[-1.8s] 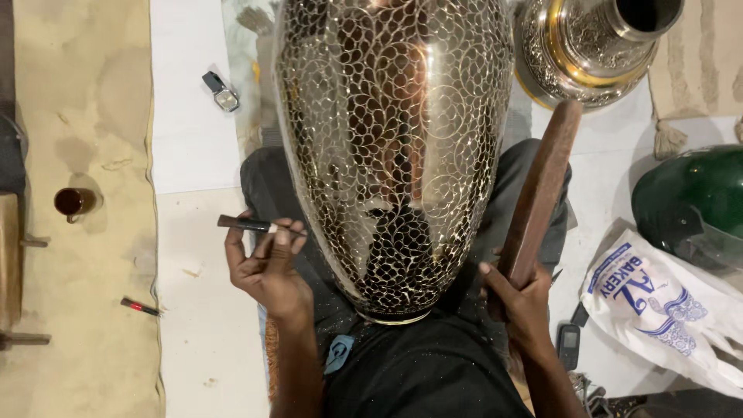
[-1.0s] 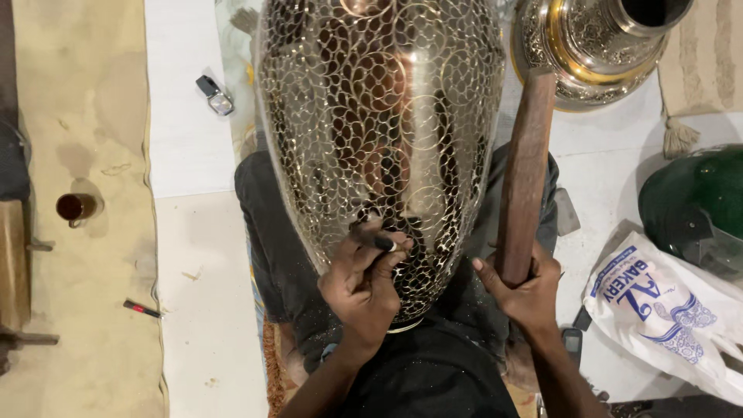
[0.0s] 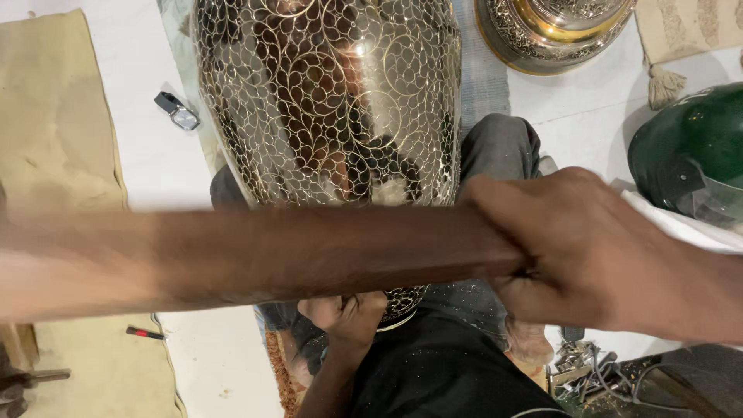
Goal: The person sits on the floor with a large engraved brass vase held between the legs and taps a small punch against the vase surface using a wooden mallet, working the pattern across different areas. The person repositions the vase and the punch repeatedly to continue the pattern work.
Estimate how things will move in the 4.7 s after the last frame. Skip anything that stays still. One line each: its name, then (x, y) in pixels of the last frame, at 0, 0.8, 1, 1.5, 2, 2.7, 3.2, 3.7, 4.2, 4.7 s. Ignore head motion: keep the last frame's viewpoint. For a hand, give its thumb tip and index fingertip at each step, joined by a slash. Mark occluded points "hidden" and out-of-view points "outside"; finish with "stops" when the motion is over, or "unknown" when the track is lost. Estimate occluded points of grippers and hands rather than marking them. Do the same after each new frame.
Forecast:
long wooden mallet stick: (279, 255) (330, 257) (304, 257) (332, 247) (353, 244) (344, 228) (348, 200) (331, 245) (283, 255) (242, 202)
left hand: (352, 266)/(355, 273) (353, 265)/(356, 275) (349, 265)/(352, 283) (352, 270)/(354, 292) (352, 263)/(357, 259) (355, 252)/(363, 244) (359, 246)/(357, 244) (355, 257)/(356, 253) (352, 265)/(360, 261) (355, 261)/(362, 256)
right hand: (507, 274)/(479, 234) (502, 272)/(475, 234) (490, 270)/(484, 237) (493, 261)/(480, 222) (508, 262)/(491, 230) (500, 248)/(486, 218) (500, 240)/(477, 200) (494, 239)/(464, 209) (483, 252)/(470, 221) (480, 246)/(458, 222)

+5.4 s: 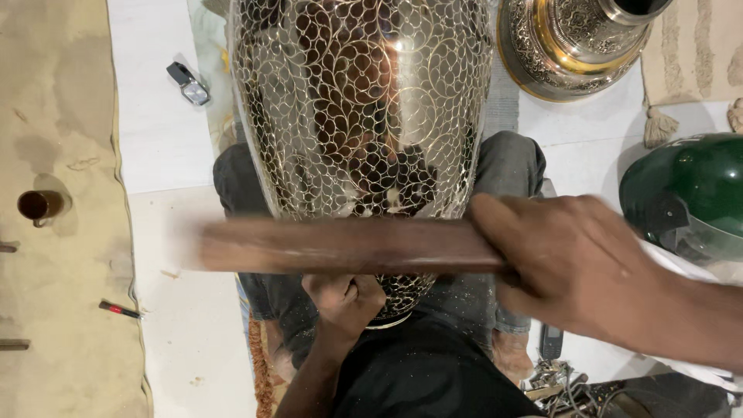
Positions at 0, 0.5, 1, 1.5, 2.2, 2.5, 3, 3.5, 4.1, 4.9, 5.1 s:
small dark metal punch: hidden hidden (372, 227) (396, 231) (399, 231) (404, 232) (414, 236) (425, 231) (436, 221) stops
long wooden mallet stick: (358, 246) (398, 241) (498, 197) (580, 129) (427, 183) (432, 208) (460, 202) (559, 184) (563, 164) (566, 154) (613, 200)
left hand: (357, 259)/(368, 270) (356, 258)/(372, 250) (378, 236)/(381, 214) (357, 246)/(389, 214) (353, 241)/(386, 224) (364, 251)/(391, 222) (380, 238)/(425, 217) (386, 248)/(435, 215) (385, 233)/(448, 203) (392, 233)/(453, 208) (396, 229)/(457, 207)
right hand: (506, 278)/(499, 237) (543, 288)/(541, 247) (453, 274)/(465, 270) (495, 247)/(508, 249) (508, 267)/(508, 249) (517, 265)/(518, 240) (511, 258)/(512, 230) (503, 253)/(533, 275) (517, 242)/(542, 261) (510, 241)/(524, 240) (518, 242)/(543, 234)

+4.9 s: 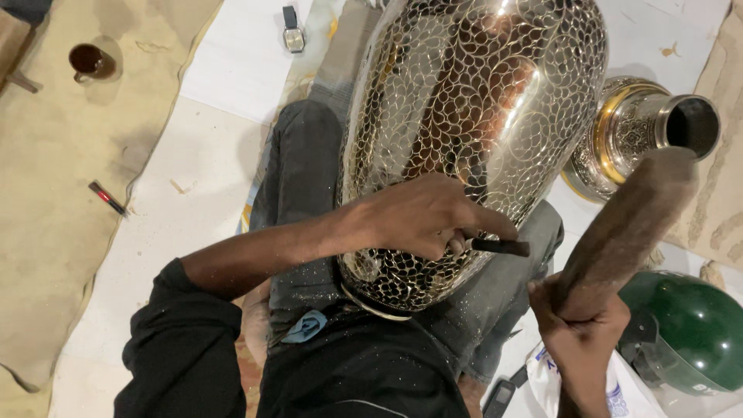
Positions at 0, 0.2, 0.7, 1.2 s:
long wooden mallet stick: (623, 235) (652, 285) (660, 274) (561, 271)
left hand: (444, 239)/(511, 239) (450, 237)/(517, 239) (468, 251)/(517, 241) (477, 244)/(520, 251)
right hand: (541, 290)/(555, 293) (550, 292)/(575, 293) (547, 292)/(560, 303) (520, 307)/(533, 308)

